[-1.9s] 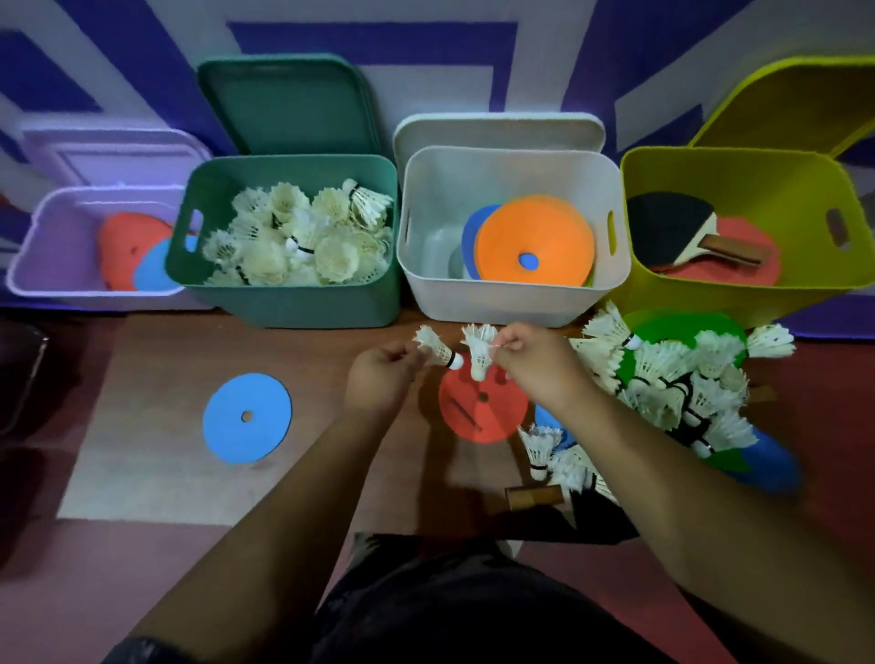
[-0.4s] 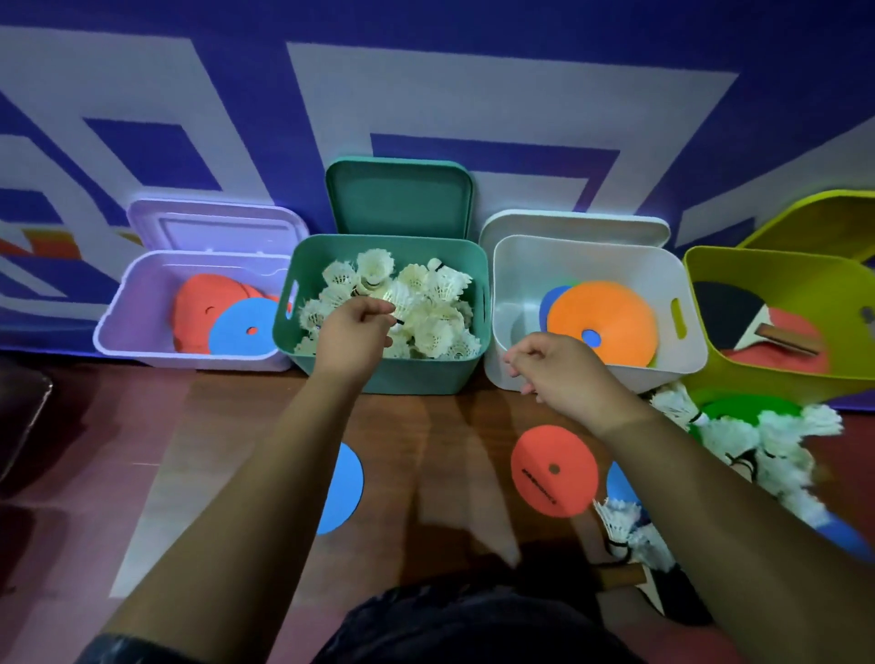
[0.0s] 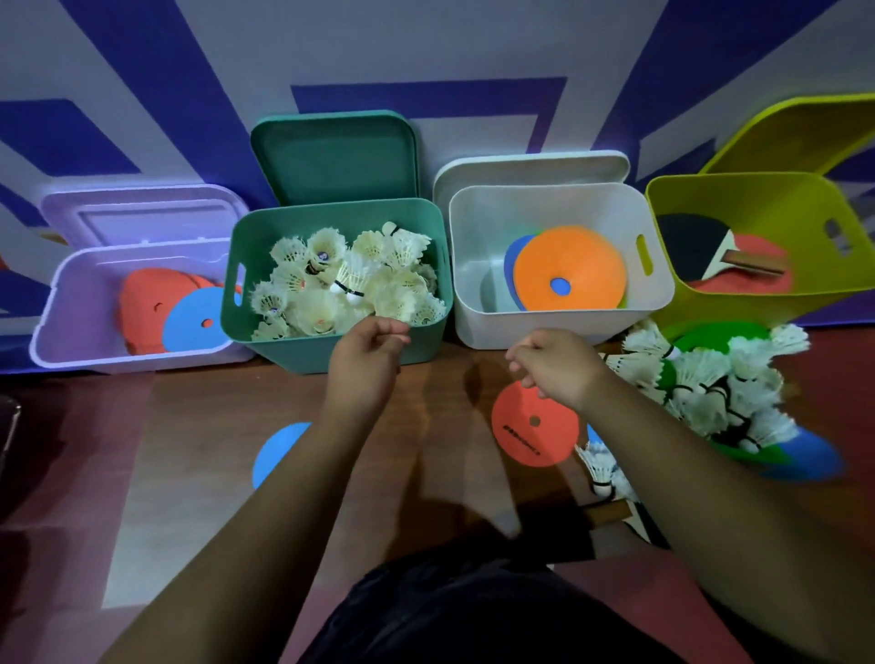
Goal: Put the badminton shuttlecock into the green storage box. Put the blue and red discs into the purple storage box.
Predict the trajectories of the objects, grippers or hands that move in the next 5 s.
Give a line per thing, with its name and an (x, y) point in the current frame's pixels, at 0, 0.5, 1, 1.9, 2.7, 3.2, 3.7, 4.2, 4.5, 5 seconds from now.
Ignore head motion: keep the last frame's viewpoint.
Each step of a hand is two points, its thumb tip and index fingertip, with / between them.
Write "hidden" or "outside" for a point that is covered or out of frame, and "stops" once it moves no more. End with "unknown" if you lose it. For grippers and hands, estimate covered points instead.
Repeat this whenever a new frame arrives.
red disc: (535, 423) (535, 422) (506, 433) (433, 456) (165, 298) (171, 291) stops
blue disc: (278, 453) (278, 453) (278, 453) (302, 467) (228, 452) (135, 309) (178, 326) stops
left hand: (398, 340)/(406, 336) (447, 439)/(459, 443) (409, 516)/(425, 511) (302, 477)/(249, 496) (176, 469)/(175, 473) (21, 352)/(34, 356) (279, 404)/(289, 408) (493, 392)/(493, 399) (588, 431)/(586, 448) (614, 468)/(605, 470)
right hand: (517, 352)/(512, 365) (578, 418)/(576, 414) (542, 427)/(556, 396) (420, 439)/(429, 431) (159, 296)/(171, 285) (256, 358)/(255, 366) (363, 365)/(356, 372) (577, 393)/(565, 397) (701, 434)/(690, 436) (689, 474)/(698, 464)

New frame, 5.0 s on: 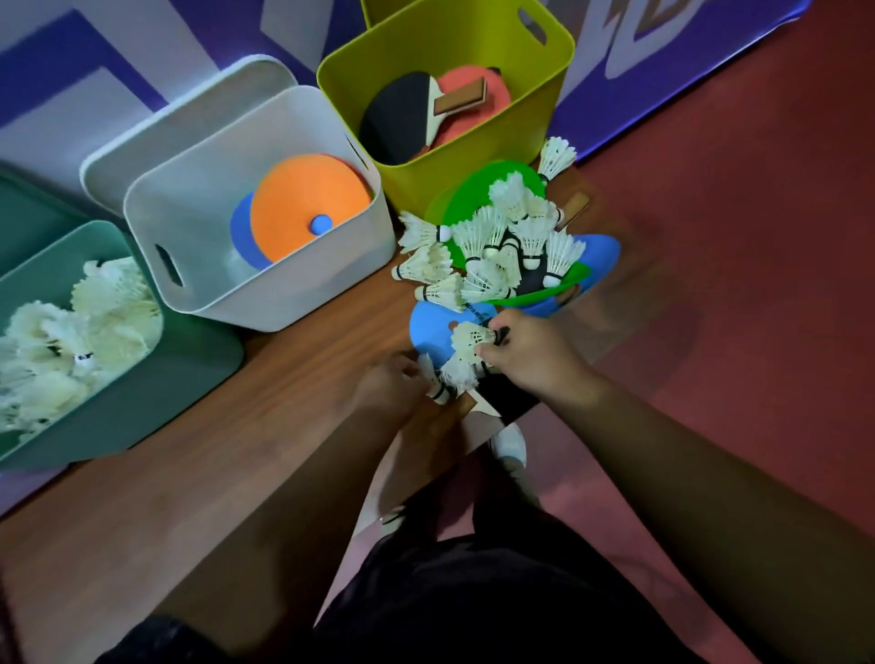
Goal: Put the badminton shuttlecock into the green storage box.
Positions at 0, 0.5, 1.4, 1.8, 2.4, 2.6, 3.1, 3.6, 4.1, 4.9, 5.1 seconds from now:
white shuttlecock: (432, 379) (378, 361) (112, 453) outside (4, 328) (4, 328) (4, 328) (4, 328) (4, 328) hidden hidden
white shuttlecock: (468, 352) (446, 303) (70, 297) (70, 297) (70, 297) (70, 297) hidden hidden hidden hidden hidden
white shuttlecock: hidden (425, 371) (425, 371) (425, 371) (425, 371) (425, 371) (425, 371) (405, 317) (387, 328) (52, 478) (3, 478)
white shuttlecock: (502, 361) (502, 361) (502, 361) (502, 361) (502, 361) (502, 361) (502, 361) (498, 360) (460, 330) (66, 321) (81, 344)
left hand: (425, 375)/(423, 379) (365, 364)/(370, 374) (41, 493)/(54, 515) outside (109, 384)/(121, 384) (206, 357)/(213, 357) (377, 328)/(382, 324) (429, 328)/(410, 341) (377, 333)/(379, 341) (64, 487)/(82, 493) (18, 485)/(37, 491)
right hand: (477, 346)/(494, 328) (465, 309)/(467, 303) (66, 318)/(69, 327) (120, 348)/(115, 362) (213, 324)/(202, 335) (288, 303)/(276, 312) (479, 274)/(467, 282) (511, 351)/(525, 351) (464, 323)/(470, 319) (23, 333)/(40, 334) (56, 374)/(75, 382)

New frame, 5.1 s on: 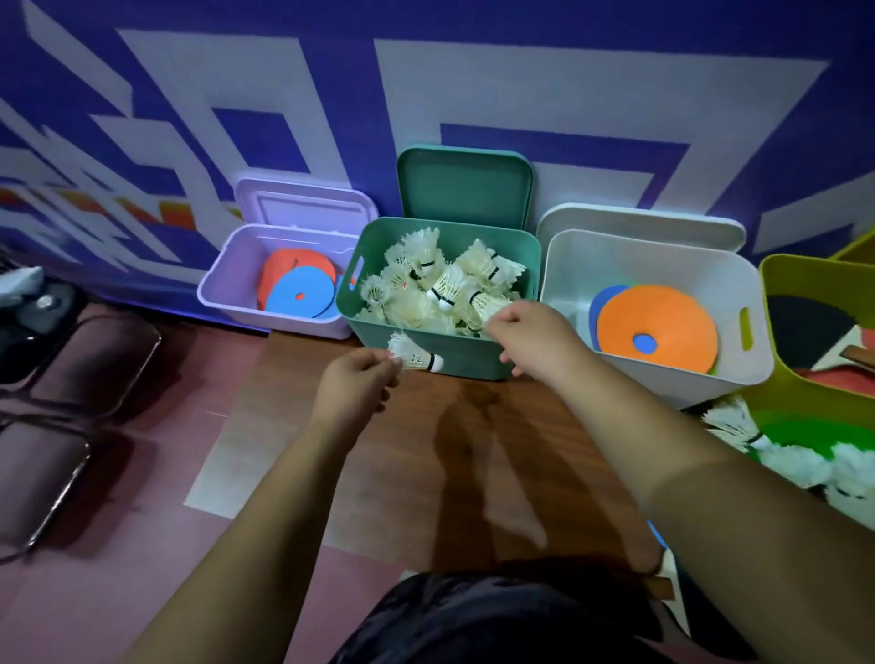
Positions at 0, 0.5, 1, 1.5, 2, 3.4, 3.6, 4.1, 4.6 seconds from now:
white shuttlecock: (414, 355) (405, 268) (407, 269) hidden hidden hidden hidden hidden hidden
white shuttlecock: hidden hidden hidden hidden (714, 492) (566, 412) (500, 400) (411, 346) (398, 288)
white shuttlecock: hidden hidden hidden hidden hidden (610, 407) (554, 377) (524, 265) (516, 270)
left hand: (397, 358)/(398, 369) (395, 269)/(384, 254) (463, 329)/(467, 323) (652, 425)/(661, 428) (748, 525)/(751, 498) (575, 424)/(572, 424) (499, 409)/(497, 409) (398, 348)/(395, 353) (379, 297)/(384, 282)
right hand: (493, 324)/(490, 335) (500, 327)/(497, 338) (547, 348)/(538, 355) (743, 459)/(725, 464) outside/(871, 576) (665, 429)/(660, 425) (601, 395)/(594, 390) (540, 291)/(528, 270) (522, 328)/(511, 332)

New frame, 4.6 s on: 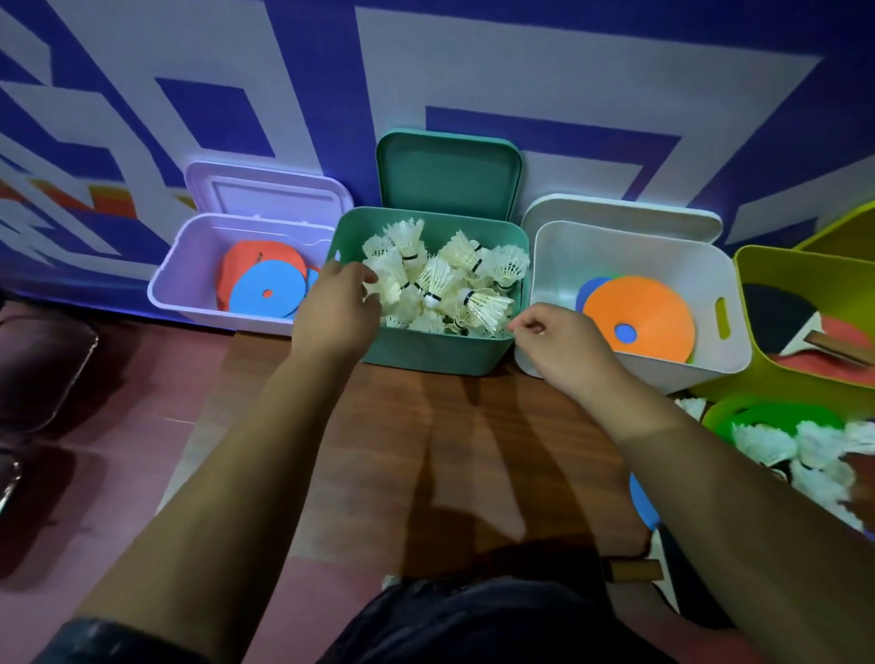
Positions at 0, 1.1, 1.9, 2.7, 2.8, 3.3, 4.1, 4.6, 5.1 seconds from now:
white shuttlecock: hidden (695, 453) (697, 448) (636, 407) (636, 399) (574, 335) (378, 290) hidden hidden
white shuttlecock: hidden (653, 420) (653, 420) (650, 427) (645, 423) (599, 374) (495, 281) hidden hidden
left hand: (368, 297)/(371, 281) (679, 437)/(675, 438) (679, 465)/(676, 449) (618, 426)/(622, 424) (620, 419)/(619, 414) (557, 353)/(558, 349) (377, 307)/(384, 300) (349, 303)/(363, 303) (419, 327)/(430, 328)
right hand: (521, 327)/(509, 332) (788, 465)/(766, 458) (733, 451)/(715, 446) (691, 436)/(706, 455) (687, 432)/(707, 453) (650, 380)/(644, 406) (524, 292)/(514, 307) (437, 265)/(434, 272) (498, 309)/(489, 315)

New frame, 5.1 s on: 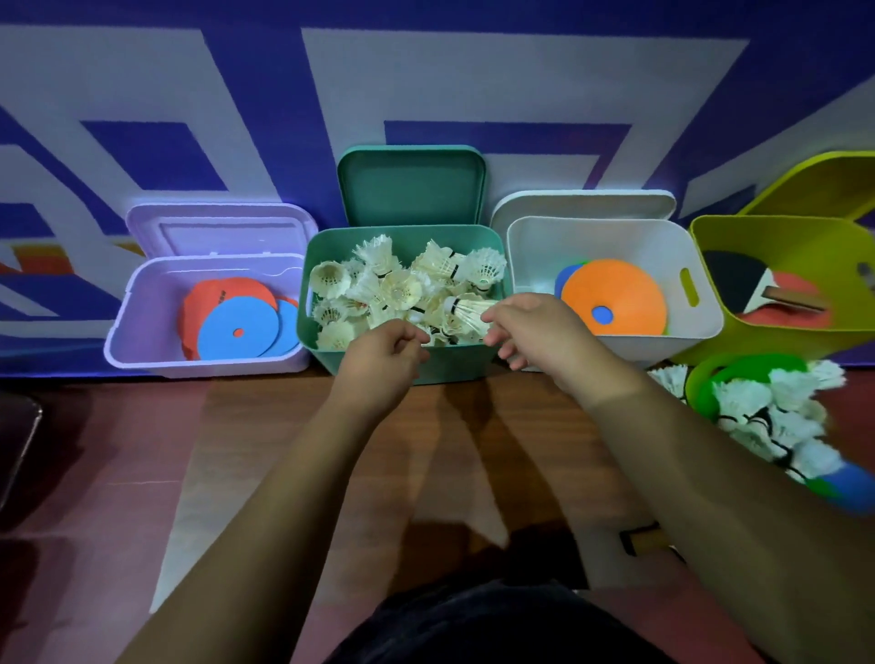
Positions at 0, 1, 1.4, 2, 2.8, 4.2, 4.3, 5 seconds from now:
pair of white shuttlecocks: hidden (804, 411) (777, 405) (771, 419) (632, 404) (426, 310) (414, 290) (408, 312)
white shuttlecock: (822, 462) (822, 462) (822, 462) (813, 464) (654, 396) (484, 290) (476, 269) (465, 307)
left hand: (417, 344)/(428, 343) (770, 428)/(785, 436) (768, 413)/(751, 375) (763, 418)/(755, 425) (617, 396)/(607, 417) (394, 309)/(394, 327) (379, 289)/(377, 310) (340, 320)/(340, 317)
right hand: (492, 314)/(484, 320) outside/(870, 445) (873, 470)/(869, 473) (846, 463)/(829, 457) (689, 393)/(706, 400) (492, 287)/(495, 285) (489, 260)/(491, 258) (499, 310)/(494, 317)

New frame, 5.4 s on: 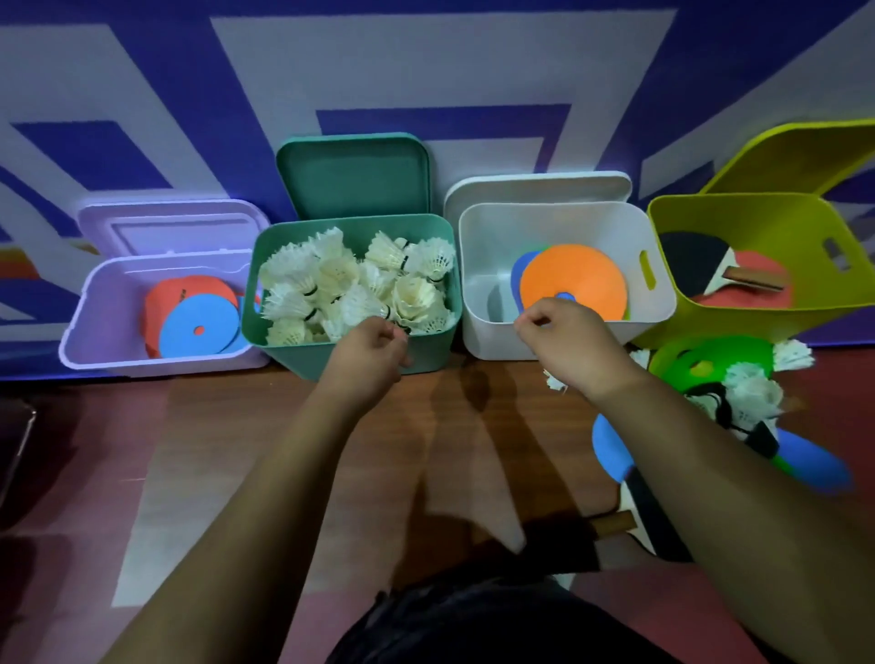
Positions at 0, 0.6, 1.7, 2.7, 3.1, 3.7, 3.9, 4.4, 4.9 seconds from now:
white shuttlecock: (555, 381) (555, 381) (622, 403) (385, 352) (347, 283) hidden hidden hidden hidden
white shuttlecock: hidden hidden (694, 407) (448, 257) (424, 262) (424, 262) (424, 262) (424, 262) hidden
left hand: (399, 337)/(404, 344) (577, 389)/(582, 386) (652, 403)/(641, 386) (376, 344)/(370, 347) (327, 267)/(323, 268) (379, 273)/(387, 273) (428, 299)/(433, 304) (627, 374)/(629, 376) (688, 391)/(691, 397)
right hand: (528, 321)/(523, 336) (692, 385)/(689, 402) (721, 410)/(729, 406) (480, 260)/(473, 270) (467, 297)/(457, 307) (492, 314)/(481, 319) (516, 313)/(505, 319) (699, 370)/(684, 374) (849, 418)/(837, 414)

